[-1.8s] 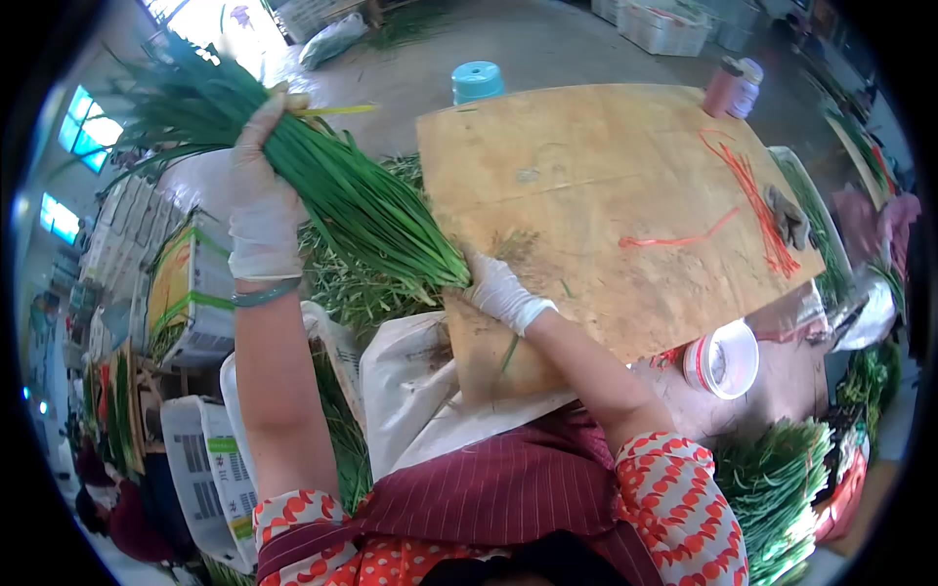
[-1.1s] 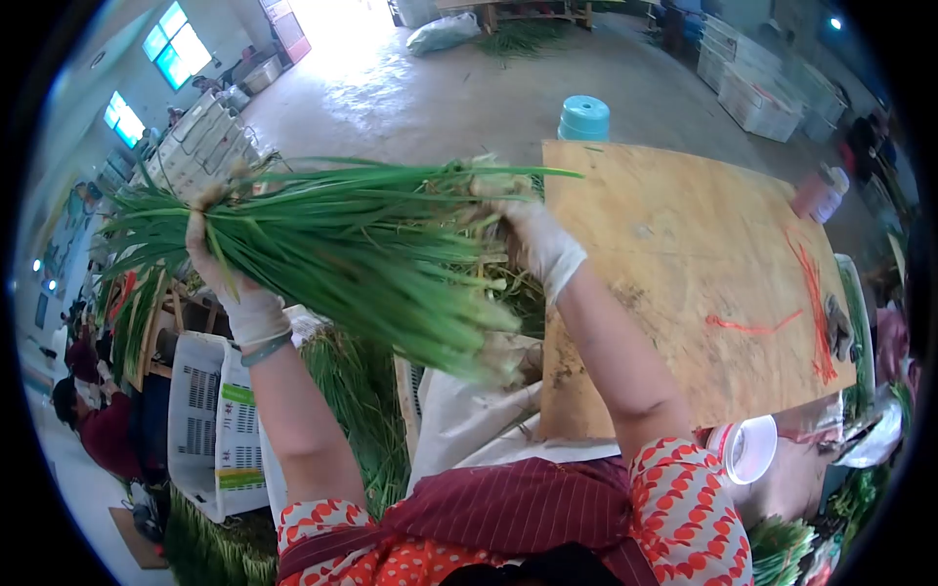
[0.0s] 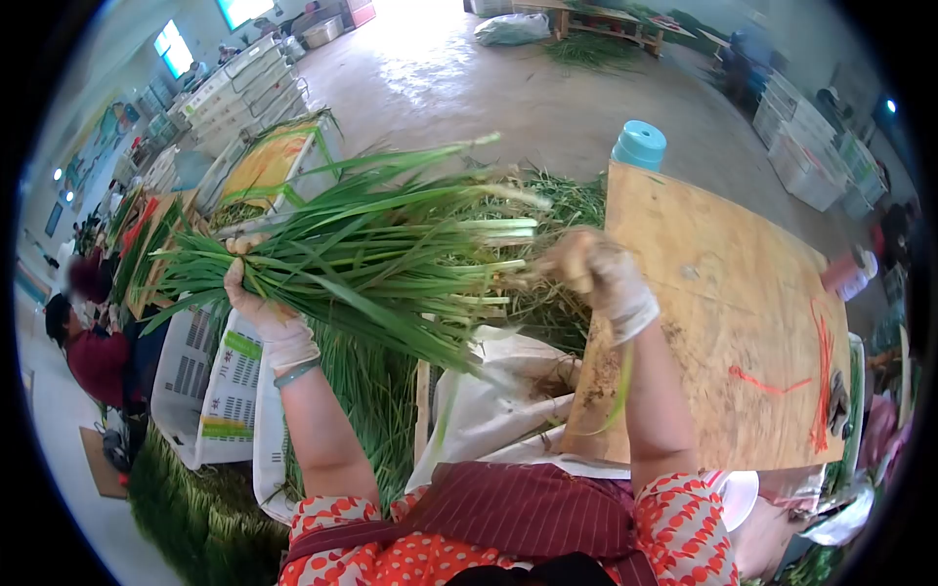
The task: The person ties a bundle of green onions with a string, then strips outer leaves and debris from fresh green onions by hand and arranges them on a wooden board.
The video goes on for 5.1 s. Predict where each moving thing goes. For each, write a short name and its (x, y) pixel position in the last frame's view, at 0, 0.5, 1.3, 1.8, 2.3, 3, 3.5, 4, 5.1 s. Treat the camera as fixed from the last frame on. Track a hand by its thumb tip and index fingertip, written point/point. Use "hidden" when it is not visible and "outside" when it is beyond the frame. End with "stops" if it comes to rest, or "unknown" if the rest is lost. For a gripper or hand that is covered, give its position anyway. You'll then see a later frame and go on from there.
bunch of green onions: (352, 261) (318, 267) (307, 284) (303, 294) (314, 315) (318, 334) (316, 329) (301, 338) (302, 348)
left hand: (241, 267)/(233, 245) (229, 277)/(221, 257) (209, 303)/(200, 285) (207, 317)/(198, 298) (211, 324)/(198, 309) (216, 338)/(209, 321) (223, 335)/(212, 316) (222, 341)/(212, 322) (222, 353)/(214, 337)
right hand: (597, 247)/(572, 262) (426, 247)/(419, 216) (477, 237)/(482, 219) (410, 260)/(402, 262) (550, 215)/(532, 221) (567, 253)/(541, 243) (426, 273)/(415, 236) (440, 250)/(428, 248) (451, 220)/(441, 212)

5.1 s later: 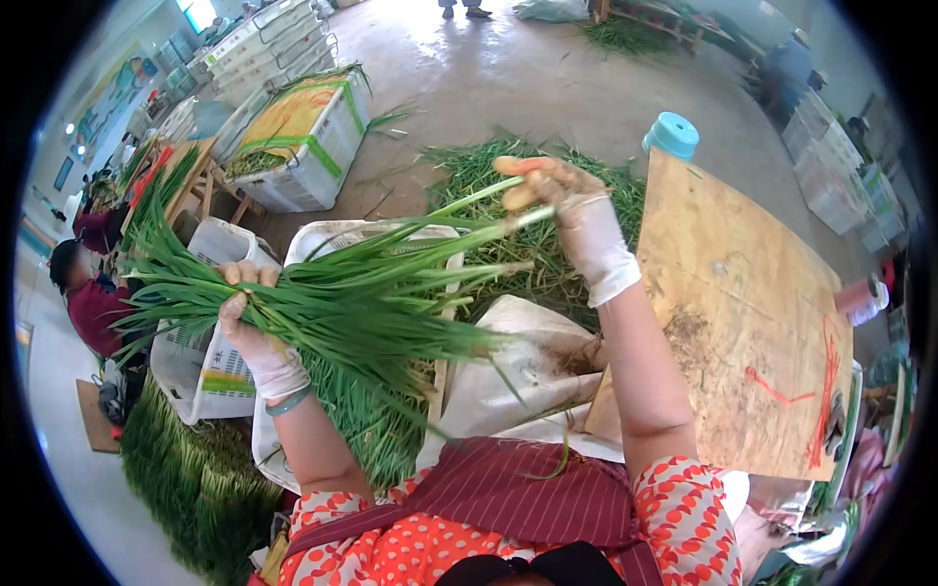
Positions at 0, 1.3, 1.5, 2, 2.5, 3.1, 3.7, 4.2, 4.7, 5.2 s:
bunch of green onions: (340, 300) (341, 297) (343, 298) (352, 289) (360, 290) (358, 292) (368, 283) (369, 267) (376, 258) (393, 246)
left hand: (241, 302)/(233, 283) (226, 302)/(220, 282) (233, 303)/(224, 282) (252, 297)/(238, 274) (247, 294)/(237, 270) (250, 288)/(238, 267) (247, 280)/(243, 256) (249, 261)/(247, 240) (257, 260)/(259, 243) (289, 253)/(285, 231)
right hand: (524, 176)/(508, 167) (504, 255)/(492, 191) (480, 260)/(459, 228) (517, 222)/(516, 208) (545, 242)/(552, 208) (570, 207)/(556, 217) (499, 250)/(489, 190) (553, 259)/(520, 243) (598, 231)/(600, 190) (544, 168)/(529, 175)

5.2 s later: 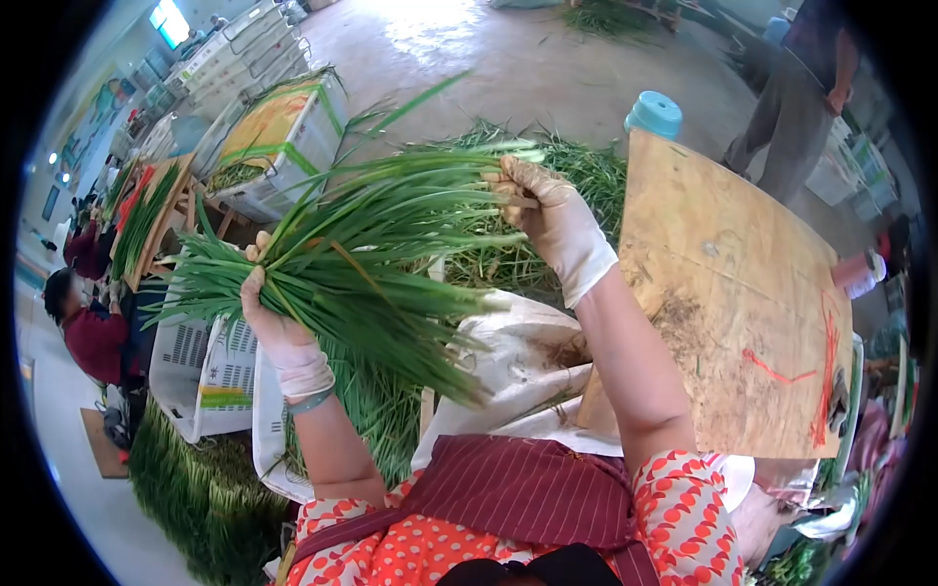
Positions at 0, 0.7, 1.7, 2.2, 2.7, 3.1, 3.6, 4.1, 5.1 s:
bunch of green onions: (359, 256) (348, 279) (339, 283) (342, 299) (347, 304) (348, 301) (353, 301) (353, 307) (359, 292)
left hand: (261, 271)/(255, 249) (235, 300)/(229, 270) (239, 299)/(238, 270) (232, 316)/(229, 297) (230, 320)/(229, 303) (230, 322)/(229, 305) (236, 325)/(232, 303) (230, 331)/(224, 307) (236, 317)/(232, 299)
right hand: (510, 161)/(496, 169) (502, 197)/(490, 177) (480, 189)/(473, 178) (541, 186)/(534, 156) (474, 215)/(452, 175) (464, 213)/(449, 195) (474, 200)/(455, 192) (505, 236)/(493, 197) (454, 202)/(440, 206)

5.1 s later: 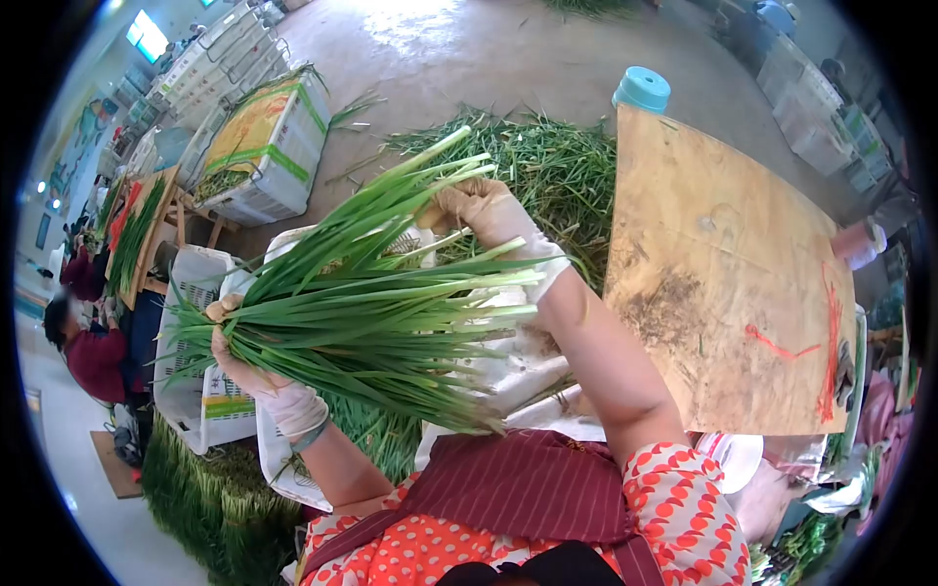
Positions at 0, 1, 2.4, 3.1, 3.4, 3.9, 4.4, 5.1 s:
bunch of green onions: (344, 293) (341, 288) (332, 259) (336, 264) (337, 265) (345, 262) (341, 258) (348, 263)
left hand: (222, 330)/(217, 311) (220, 323)/(219, 296) (218, 290)/(221, 264) (221, 297)/(224, 269) (221, 291)/(225, 270) (234, 284)/(236, 262) (233, 287)/(231, 266) (237, 287)/(238, 270)
right hand: (432, 192)/(419, 197) (612, 154)/(604, 148) (543, 166)/(535, 162) (458, 255)/(450, 247) (485, 209)/(475, 209) (529, 215)/(520, 177) (464, 257)/(446, 223) (574, 197)/(582, 179)

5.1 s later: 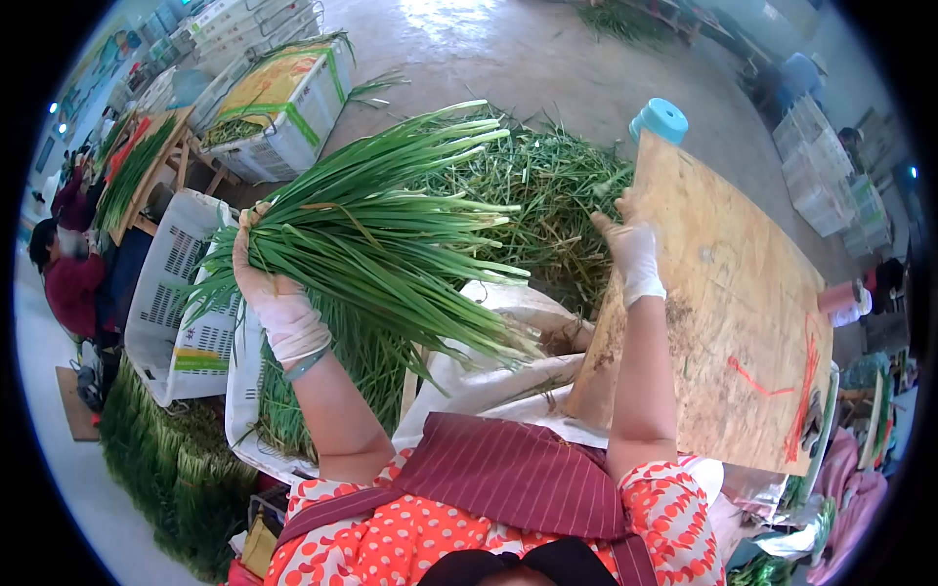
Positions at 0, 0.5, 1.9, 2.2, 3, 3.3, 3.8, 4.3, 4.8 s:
bunch of green onions: (366, 227) (368, 224) (316, 180) (356, 136) (386, 146) (390, 145) (407, 144) (418, 135) (392, 149)
left hand: (246, 230)/(250, 212) (253, 221)/(261, 201) (202, 195)/(207, 171) (218, 151)/(229, 127) (247, 143)/(259, 124) (271, 130)/(281, 111) (268, 125)/(276, 101) (256, 117)/(270, 89) (254, 132)/(263, 108)
right hand: (598, 205)/(607, 191) (435, 228)/(444, 218) (633, 289)/(663, 272) (579, 228)/(580, 199) (640, 205)/(620, 190) (505, 223)/(511, 184) (554, 214)/(549, 208) (607, 187)/(588, 189) (560, 252)/(550, 242)

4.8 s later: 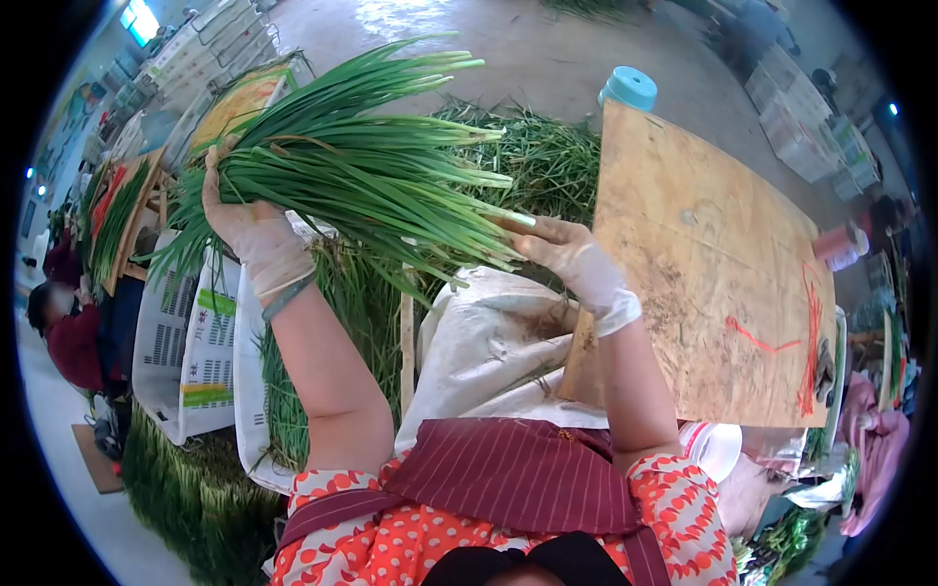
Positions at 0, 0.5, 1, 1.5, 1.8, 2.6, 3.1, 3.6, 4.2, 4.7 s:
bunch of green onions: (344, 161) (339, 160) (334, 168) (346, 169) (345, 158) (318, 181) (317, 186) (310, 193) (321, 188) (324, 188)
left hand: (211, 170)/(216, 145) (205, 173)/(210, 150) (209, 180)/(215, 158) (218, 174)/(223, 156) (209, 173)/(216, 153) (191, 214)/(203, 189) (186, 216)/(199, 182) (179, 224)/(188, 186) (183, 210)/(188, 179) (187, 207)/(191, 179)
right hand: (519, 236)/(511, 227) (483, 221)/(479, 209) (618, 171)/(605, 160) (483, 216)/(477, 202) (496, 193)/(483, 202) (695, 163)/(689, 154) (463, 180)/(458, 166) (505, 173)/(505, 159) (498, 165)/(481, 166) (454, 197)/(449, 177)

